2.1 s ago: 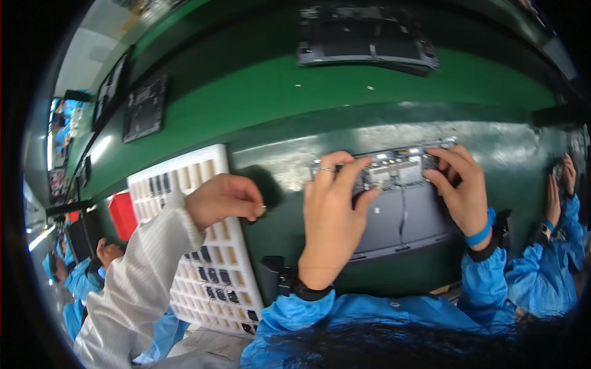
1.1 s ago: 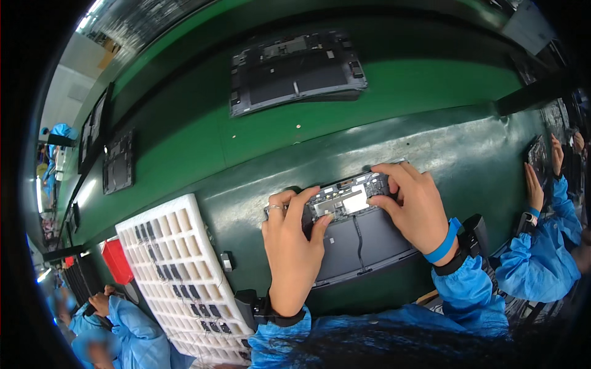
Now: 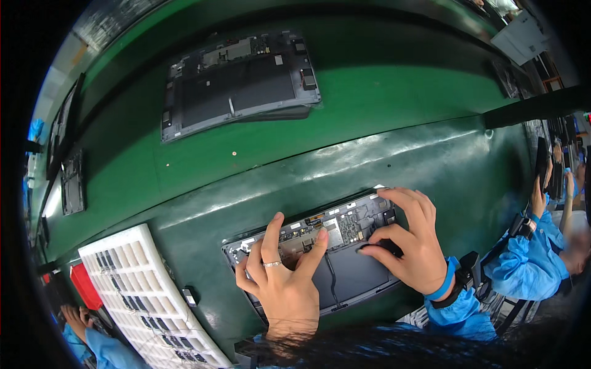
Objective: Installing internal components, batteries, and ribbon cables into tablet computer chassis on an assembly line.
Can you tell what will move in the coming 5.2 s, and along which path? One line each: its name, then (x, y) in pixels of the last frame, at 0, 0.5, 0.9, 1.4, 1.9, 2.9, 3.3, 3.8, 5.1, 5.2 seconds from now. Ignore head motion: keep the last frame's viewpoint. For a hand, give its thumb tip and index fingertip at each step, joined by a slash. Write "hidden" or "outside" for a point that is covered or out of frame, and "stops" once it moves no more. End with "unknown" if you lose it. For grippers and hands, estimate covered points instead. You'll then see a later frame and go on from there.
open gray tablet chassis: (319, 260) (319, 260) (319, 260) (319, 260) (286, 244) (97, 257) stops
open gray tablet chassis: (238, 83) (238, 83) (238, 83) (238, 83) (199, 75) (296, 287) stops
circuit board with silver shield: (319, 238) (325, 204) (336, 207) (122, 167) stops
small black wired speaker module: (189, 296) (189, 296) (189, 296) hidden hidden (192, 284) (193, 291) (196, 301) stops
left hand: (296, 261)/(324, 238) (318, 258)/(329, 235) (336, 262)/(335, 235) (198, 178)/(161, 130) (177, 130)/(156, 100) (198, 305)/(184, 293) (179, 296)/(172, 288) (191, 319)/(177, 308) outside/(244, 364) outside/(253, 368)
right hand: (370, 247)/(379, 237) (371, 234)/(384, 196) (376, 217)/(374, 189) (366, 308)/(368, 270) (335, 266)/(332, 236) (414, 241)/(405, 228) (358, 314)/(338, 306) (202, 324)/(190, 303) outside/(252, 367) (283, 368)/(272, 361)

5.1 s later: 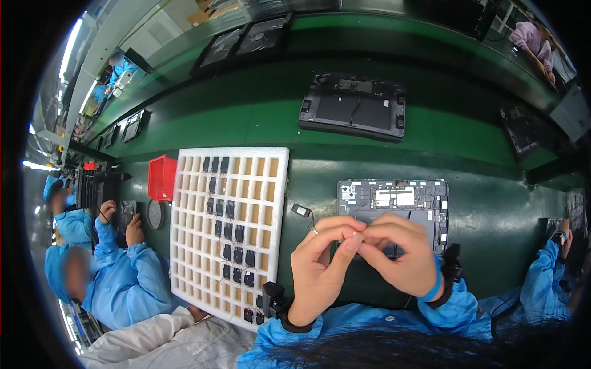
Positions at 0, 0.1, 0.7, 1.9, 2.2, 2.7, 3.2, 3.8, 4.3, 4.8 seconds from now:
circuit board with silver shield: (398, 197) (398, 197) (398, 197) (401, 201) (399, 202) (405, 205) (409, 212) stops
tiny module with flex connector: (356, 234) (359, 236) (372, 235) (357, 204) (360, 207) (369, 207) (381, 214) (384, 216) stops
left hand: (358, 240)/(359, 230) (361, 240)/(364, 235) (371, 243)/(370, 237) (355, 207)/(351, 207) (357, 209)/(355, 208) (366, 211)/(364, 209) (374, 215)/(371, 213) (377, 217)/(375, 213) stops
right hand: (363, 244)/(363, 235) (391, 232)/(388, 223) (375, 236)/(371, 236) (420, 203)/(429, 179) (426, 189)/(427, 186) (419, 205)/(420, 194) (428, 208)/(425, 197) stops

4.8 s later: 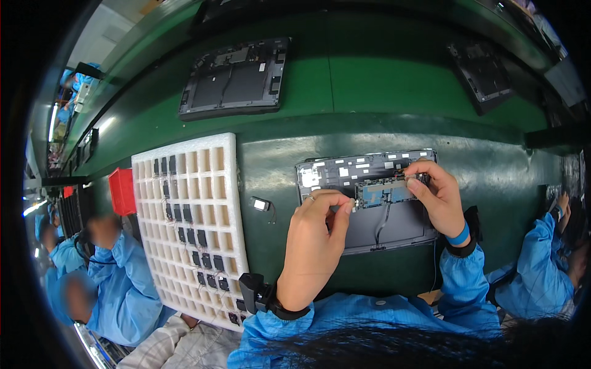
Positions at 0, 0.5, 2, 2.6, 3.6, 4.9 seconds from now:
circuit board with silver shield: (388, 192) (389, 187) (388, 187) (383, 191) (405, 187) (380, 179)
left hand: (348, 205)/(344, 200) (347, 199)/(344, 196) (347, 199)/(350, 193) (344, 200)/(345, 194) (370, 203)/(375, 199) (344, 194)/(363, 178)
right hand: (408, 184)/(404, 174) (408, 180)/(405, 171) (409, 180)/(407, 168) (404, 186)/(403, 175) (420, 184)/(442, 151) (405, 186)/(406, 161)

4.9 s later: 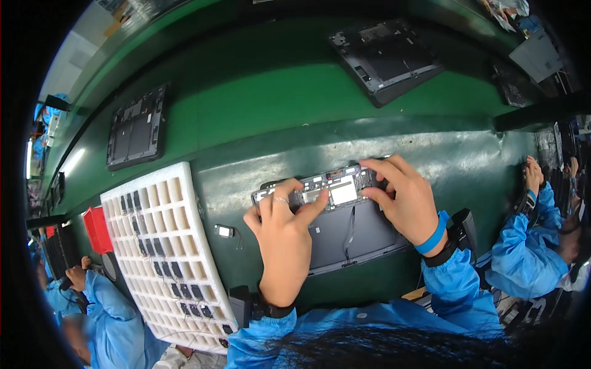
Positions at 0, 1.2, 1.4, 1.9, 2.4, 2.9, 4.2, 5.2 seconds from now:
left hand: (302, 211)/(319, 192) (337, 239)/(336, 205) (344, 236)/(341, 203) (348, 238)/(345, 203) (360, 252)/(358, 224) (356, 252)/(355, 219) (347, 237)/(349, 216) (383, 235)/(362, 198)
right hand: (367, 193)/(364, 167) (385, 199)/(389, 191) (386, 200)/(391, 180) (374, 194)/(378, 155) (319, 207)/(322, 173) (365, 192)/(375, 164) (388, 217)/(396, 200) (375, 161)/(377, 159)

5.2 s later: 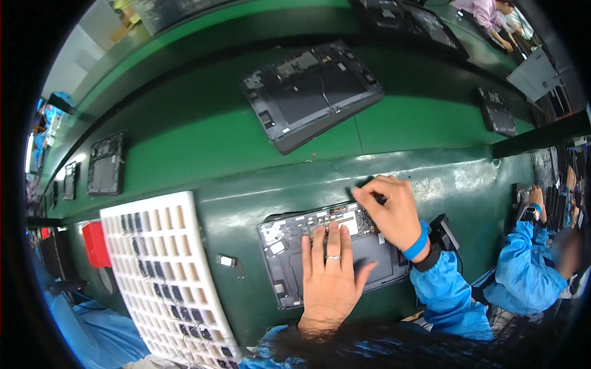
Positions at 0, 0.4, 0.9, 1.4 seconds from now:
open gray tablet chassis: (332, 254) (336, 242) (325, 184) (282, 92)
open gray tablet chassis: (312, 90) (306, 87) (330, 69) (407, 205)
left hand: (364, 265)/(344, 232) (358, 296)/(365, 267) (330, 236)/(351, 210) (292, 126)/(298, 99)
right hand: (358, 197)/(361, 194) (358, 86)/(386, 84) (391, 69)/(383, 62) (455, 227)/(458, 204)

